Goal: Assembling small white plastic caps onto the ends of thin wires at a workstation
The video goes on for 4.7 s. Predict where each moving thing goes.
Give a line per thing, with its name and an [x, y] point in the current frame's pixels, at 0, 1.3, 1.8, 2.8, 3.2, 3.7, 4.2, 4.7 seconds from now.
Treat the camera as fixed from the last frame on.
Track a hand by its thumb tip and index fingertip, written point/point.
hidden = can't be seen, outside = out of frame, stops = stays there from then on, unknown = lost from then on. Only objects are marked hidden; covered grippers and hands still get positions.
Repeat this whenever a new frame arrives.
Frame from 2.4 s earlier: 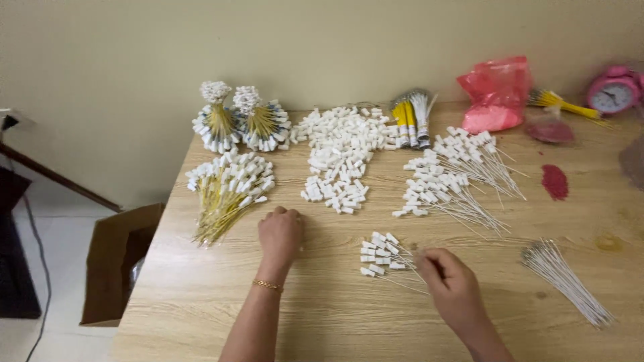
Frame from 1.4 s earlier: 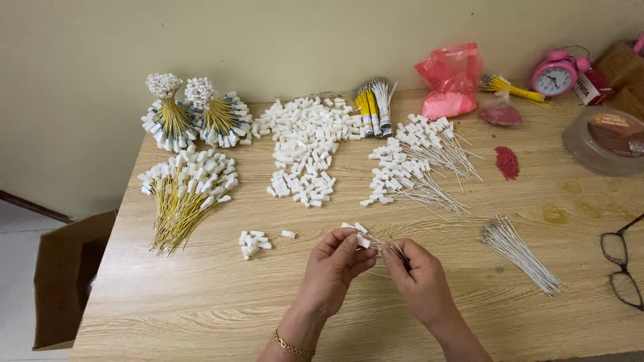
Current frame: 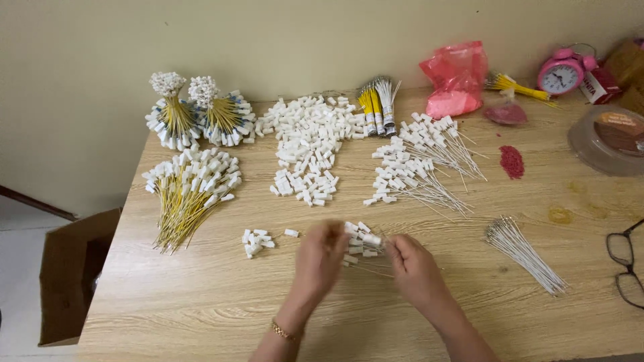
small bunch of thin white wires: [388, 246] [391, 261] [390, 263] [385, 261] [384, 261] [374, 264] [382, 244] [389, 241]
white plastic cap: [292, 233] [362, 248] [366, 251] [367, 253] [369, 253] [366, 255] hidden hidden
left hand: [346, 237]/[348, 238] [355, 244]/[357, 233] [356, 243]/[358, 242] [360, 248]/[357, 243] [363, 247]/[359, 245] [358, 254]/[354, 251] [285, 237]/[283, 220] [272, 242]/[271, 237]
right hand: [386, 246]/[385, 255] [380, 263]/[379, 262] [378, 262]/[380, 262] [377, 261]/[380, 265] [376, 260]/[380, 263] [368, 266]/[370, 265] [380, 248]/[378, 245] [388, 242]/[387, 240]

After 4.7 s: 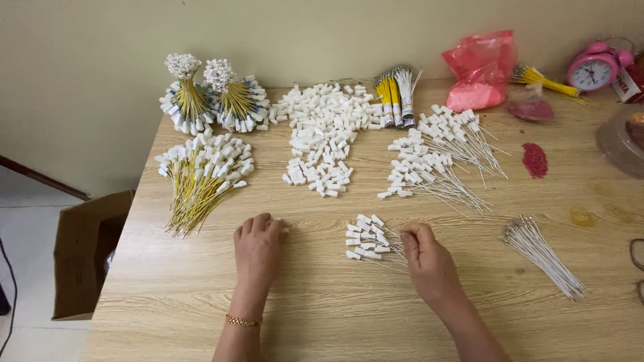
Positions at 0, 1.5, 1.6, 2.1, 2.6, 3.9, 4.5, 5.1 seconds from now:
small bunch of thin white wires: [404, 236] [398, 252] [397, 252] [399, 253] [397, 252] [392, 255] hidden hidden
small pile of white-capped wires: [368, 238] [368, 238] [368, 238] [368, 238] [368, 238] [368, 238] [376, 228] [392, 193]
white plastic cap: hidden [368, 241] [370, 243] [372, 242] [378, 245] [383, 250] hidden hidden
left hand: [284, 231]/[283, 227] [361, 234]/[364, 225] [363, 235]/[366, 228] [366, 237]/[365, 231] [372, 242]/[371, 235] [379, 245]/[376, 245] [354, 265]/[352, 246] [350, 279]/[352, 260]
right hand: [404, 237]/[402, 236] [391, 252]/[389, 258] [388, 253]/[388, 258] [388, 253]/[390, 261] [392, 250]/[392, 257] [389, 253]/[389, 259] [381, 243]/[380, 224] [465, 223]/[473, 203]

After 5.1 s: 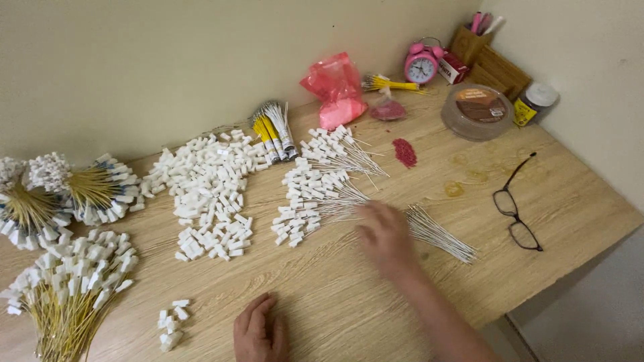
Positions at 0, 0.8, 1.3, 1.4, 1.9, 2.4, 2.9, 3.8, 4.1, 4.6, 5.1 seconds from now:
bundle of metal-tipped white wires: [439, 234] [417, 227] [431, 208] [435, 201] [381, 221] [338, 274] [331, 273] [300, 285] [302, 279] [306, 278] [314, 281]
left hand: [278, 319]/[274, 300] [272, 303]/[272, 289] [271, 301]/[271, 290] [273, 298]/[272, 289] [276, 299]/[270, 277] [273, 284]/[265, 268] [209, 292]/[206, 282] [281, 293]/[284, 292] [277, 292]/[281, 291] [286, 293]/[288, 291] [279, 291]/[283, 278]
right hand: [356, 226]/[357, 207] [421, 230]/[425, 227] [434, 215]/[436, 218] [440, 207]/[439, 212] [388, 230]/[383, 228] [338, 278]/[338, 283] [327, 280]/[326, 278] [292, 291]/[292, 292] [296, 286]/[299, 295] [299, 282]/[302, 293] [303, 287]/[301, 287]

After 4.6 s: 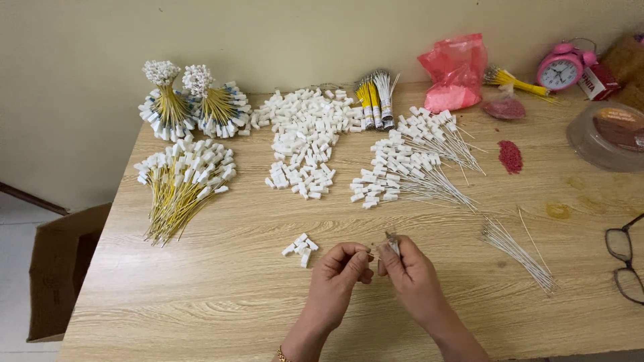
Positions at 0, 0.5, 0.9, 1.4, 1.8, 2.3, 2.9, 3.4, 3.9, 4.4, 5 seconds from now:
bundle of metal-tipped white wires: [393, 247] [400, 253] [395, 263] [388, 263] [388, 263] [386, 263] [417, 247] [409, 249] [401, 250] [390, 262] [398, 254]
white plastic cap: hidden [361, 252] [358, 247] [357, 251] [363, 253] [364, 253] [353, 266] stops
left hand: [366, 255]/[367, 254] [355, 251]/[360, 240] [351, 247]/[351, 241] [351, 250]/[352, 240] [359, 254]/[358, 245] [361, 255]/[359, 249] [352, 268]/[352, 262] [316, 251]/[306, 235] [322, 239]/[317, 238] [373, 257]/[374, 255] [374, 257]/[375, 258]
right hand: [382, 249]/[381, 261] [384, 255]/[381, 255] [378, 266]/[377, 265] [379, 267]/[384, 262] [375, 267]/[381, 266] [378, 268]/[381, 264] [412, 247]/[402, 249] [400, 251]/[407, 263] [392, 254]/[384, 255] [380, 265]/[379, 273] [386, 258]/[386, 268]

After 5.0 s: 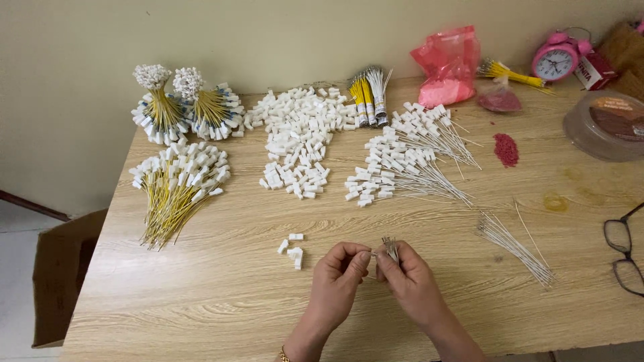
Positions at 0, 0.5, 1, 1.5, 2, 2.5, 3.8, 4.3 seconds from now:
bundle of metal-tipped white wires: [391, 251] [391, 250] [394, 247] [392, 256] [388, 263] [384, 259] [414, 240] [407, 251]
white plastic cap: hidden hidden hidden [365, 260] [351, 251] [355, 254] stops
left hand: [367, 255]/[369, 256] [365, 255]/[367, 260] [364, 254]/[366, 257] [356, 251]/[361, 249] [338, 243]/[346, 245] [346, 244]/[348, 249] [307, 235]/[303, 230] [298, 231]/[300, 230]
right hand: [380, 255]/[380, 266] [378, 256]/[376, 263] [382, 252]/[381, 260] [377, 259]/[374, 261] [372, 266]/[382, 271] [372, 265]/[378, 269] [402, 242]/[401, 227] [389, 254]/[382, 249]

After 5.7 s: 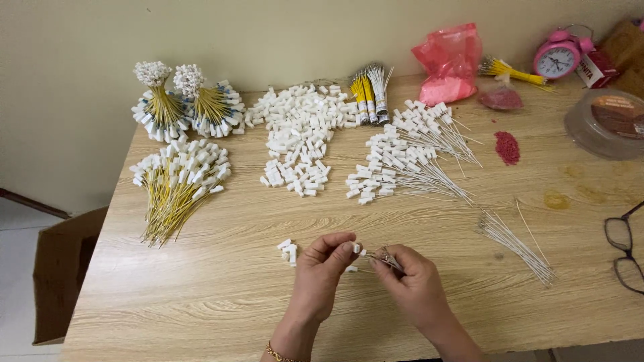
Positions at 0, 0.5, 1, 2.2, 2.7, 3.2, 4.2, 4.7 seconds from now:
bundle of metal-tipped white wires: [389, 260] [390, 259] [388, 262] [392, 254] [409, 243] [395, 244] [390, 252] [392, 254]
white plastic cap: [357, 248] [359, 251] [363, 254] hidden [345, 237] stops
left hand: [350, 246]/[351, 238] [352, 250]/[350, 240] [360, 252]/[356, 244] [362, 250]/[361, 245] [300, 237]/[290, 226] [285, 233]/[285, 230] [362, 252]/[363, 254] [363, 253]/[362, 258]
right hand: [374, 265]/[377, 265] [378, 263]/[381, 264] [377, 265]/[378, 263] [385, 256]/[379, 242] [400, 244]/[397, 241] [387, 251]/[380, 242] [379, 256]/[370, 258] [381, 254]/[381, 267]

